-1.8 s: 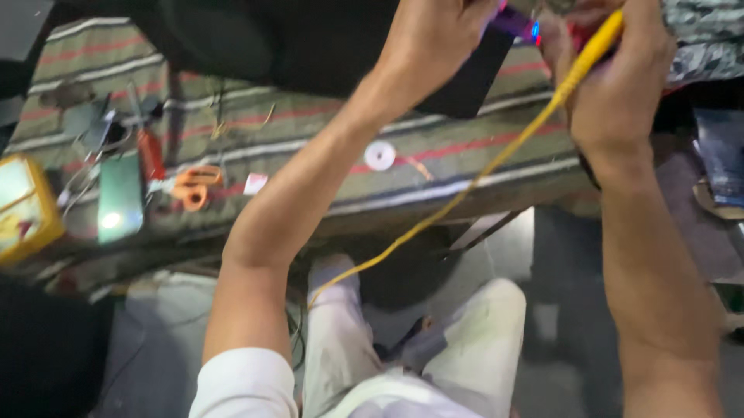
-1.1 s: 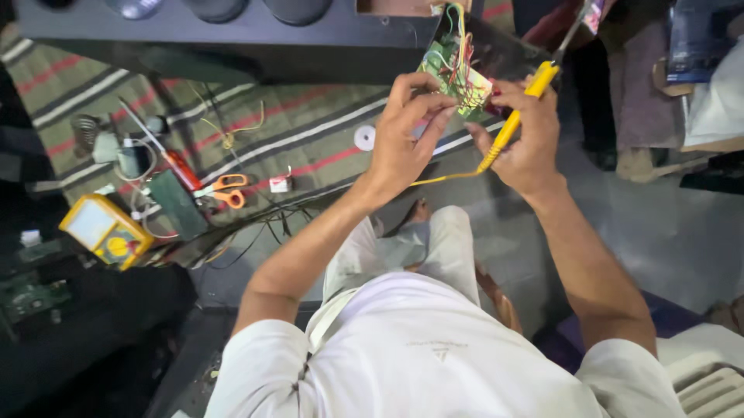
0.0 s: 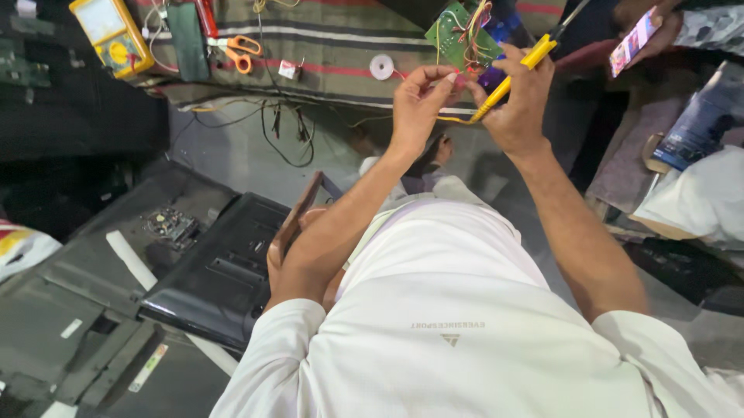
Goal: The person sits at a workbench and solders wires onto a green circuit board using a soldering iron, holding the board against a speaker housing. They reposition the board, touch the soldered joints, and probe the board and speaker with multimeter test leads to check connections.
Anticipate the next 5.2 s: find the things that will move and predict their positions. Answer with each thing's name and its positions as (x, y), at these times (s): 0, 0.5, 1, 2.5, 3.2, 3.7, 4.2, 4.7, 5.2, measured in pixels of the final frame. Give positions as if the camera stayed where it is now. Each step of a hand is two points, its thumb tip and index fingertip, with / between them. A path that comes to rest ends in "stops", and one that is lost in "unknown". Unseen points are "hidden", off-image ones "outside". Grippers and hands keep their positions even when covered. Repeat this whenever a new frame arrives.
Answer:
yellow soldering iron: (528, 63) (529, 59) (530, 58) (528, 60) (540, 62) (596, 63) (573, 90) (560, 82) (569, 87)
left hand: (449, 79)/(452, 73) (450, 74)/(453, 70) (439, 62)/(439, 56) (445, 30)/(444, 23) (445, 29)/(446, 23) (446, 28)/(447, 21) (450, 28)/(450, 23) (444, 52)/(445, 45) (445, 61)/(446, 52)
right hand: (469, 86)/(498, 63) (465, 84)/(498, 58) (468, 86)/(500, 57) (466, 88)/(496, 59) (481, 85)/(508, 58) (554, 114)/(587, 49) (584, 100)/(574, 71) (549, 99)/(562, 68) (556, 98)/(566, 80)

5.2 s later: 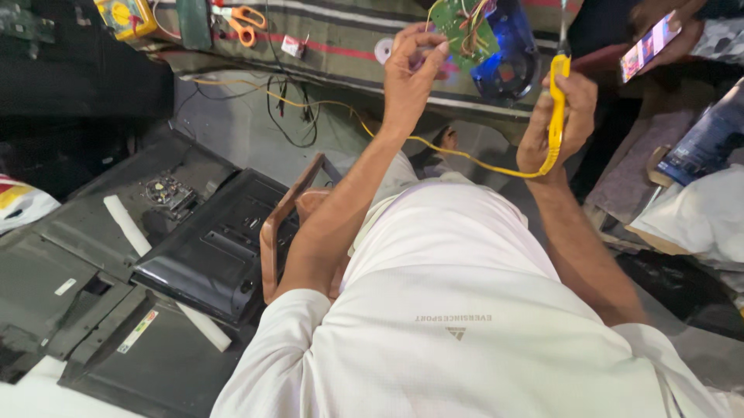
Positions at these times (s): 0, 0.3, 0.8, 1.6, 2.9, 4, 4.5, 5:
yellow soldering iron: (559, 84) (555, 79) (560, 61) (523, 37) (524, 27) stops
green circuit board with attached black panel: (471, 33) (471, 31) (474, 27) (478, 24) (479, 18) stops
left hand: (442, 48)/(444, 40) (440, 42)/(443, 33) (448, 38)/(449, 31) (457, 36)/(459, 31) (468, 44)/(468, 38) stops
right hand: (546, 95)/(557, 77) (543, 94)/(568, 63) (534, 73)/(542, 49) (489, 49)/(507, 20) (486, 41)/(505, 15) stops

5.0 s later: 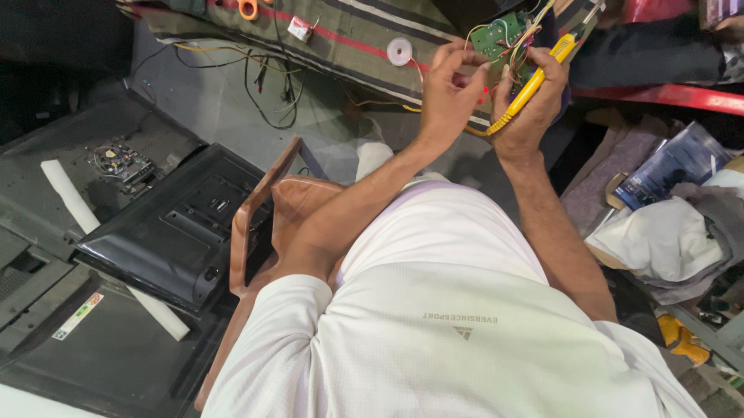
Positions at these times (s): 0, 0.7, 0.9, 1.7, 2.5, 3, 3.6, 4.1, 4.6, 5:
yellow soldering iron: (549, 64) (548, 67) (548, 67) (550, 66) (571, 88) (600, 106) (552, 98) (555, 95) (561, 103) (555, 103)
green circuit board with attached black panel: (505, 43) (510, 46) (510, 46) (507, 48) (509, 54) (508, 55) (508, 60) (513, 60) (517, 66) (512, 66)
left hand: (485, 69)/(484, 61) (486, 44)/(486, 35) (486, 44)/(487, 35) (471, 50)/(472, 43) (471, 46)/(470, 25) (473, 44)/(472, 19) (470, 49)/(467, 40) (478, 50)/(475, 48) (484, 62)/(479, 63) (474, 63)/(473, 68)
right hand: (507, 72)/(534, 54) (505, 73)/(534, 55) (504, 74)/(533, 55) (506, 74)/(534, 54) (531, 91)/(558, 74) (568, 117)/(603, 90) (496, 105)/(544, 83) (504, 104)/(543, 88) (512, 110)/(549, 98) (506, 112)/(542, 98)

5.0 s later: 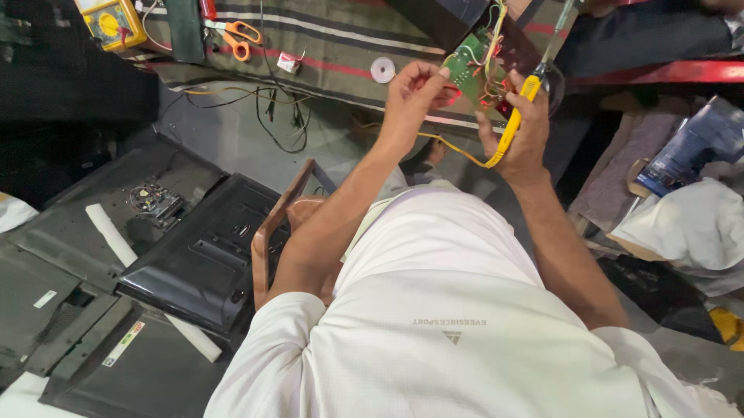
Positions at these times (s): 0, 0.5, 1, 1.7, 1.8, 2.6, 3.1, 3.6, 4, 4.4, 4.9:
yellow soldering iron: (524, 100) (521, 110) (343, 95) hidden hidden outside hidden hidden hidden hidden hidden
green circuit board with attached black panel: (479, 70) (475, 71) (472, 71) (472, 71) (472, 71) (472, 71) (472, 71) (469, 84) (478, 78) stops
left hand: (442, 72)/(443, 76) (434, 73)/(434, 64) (365, 139)/(351, 111) outside outside outside (380, 115)/(385, 108) (443, 94)/(447, 82) (461, 96)/(469, 91) (471, 100)/(478, 97) (470, 97)/(480, 96)
right hand: (480, 114)/(510, 96) (480, 122)/(507, 109) (349, 136)/(322, 96) (300, 80)/(284, 45) (319, 84)/(312, 51) (439, 142)/(441, 133) (515, 125)/(524, 120) (461, 117)/(499, 75) (471, 113)/(515, 68) (475, 111)/(519, 70) (478, 114)/(520, 71)

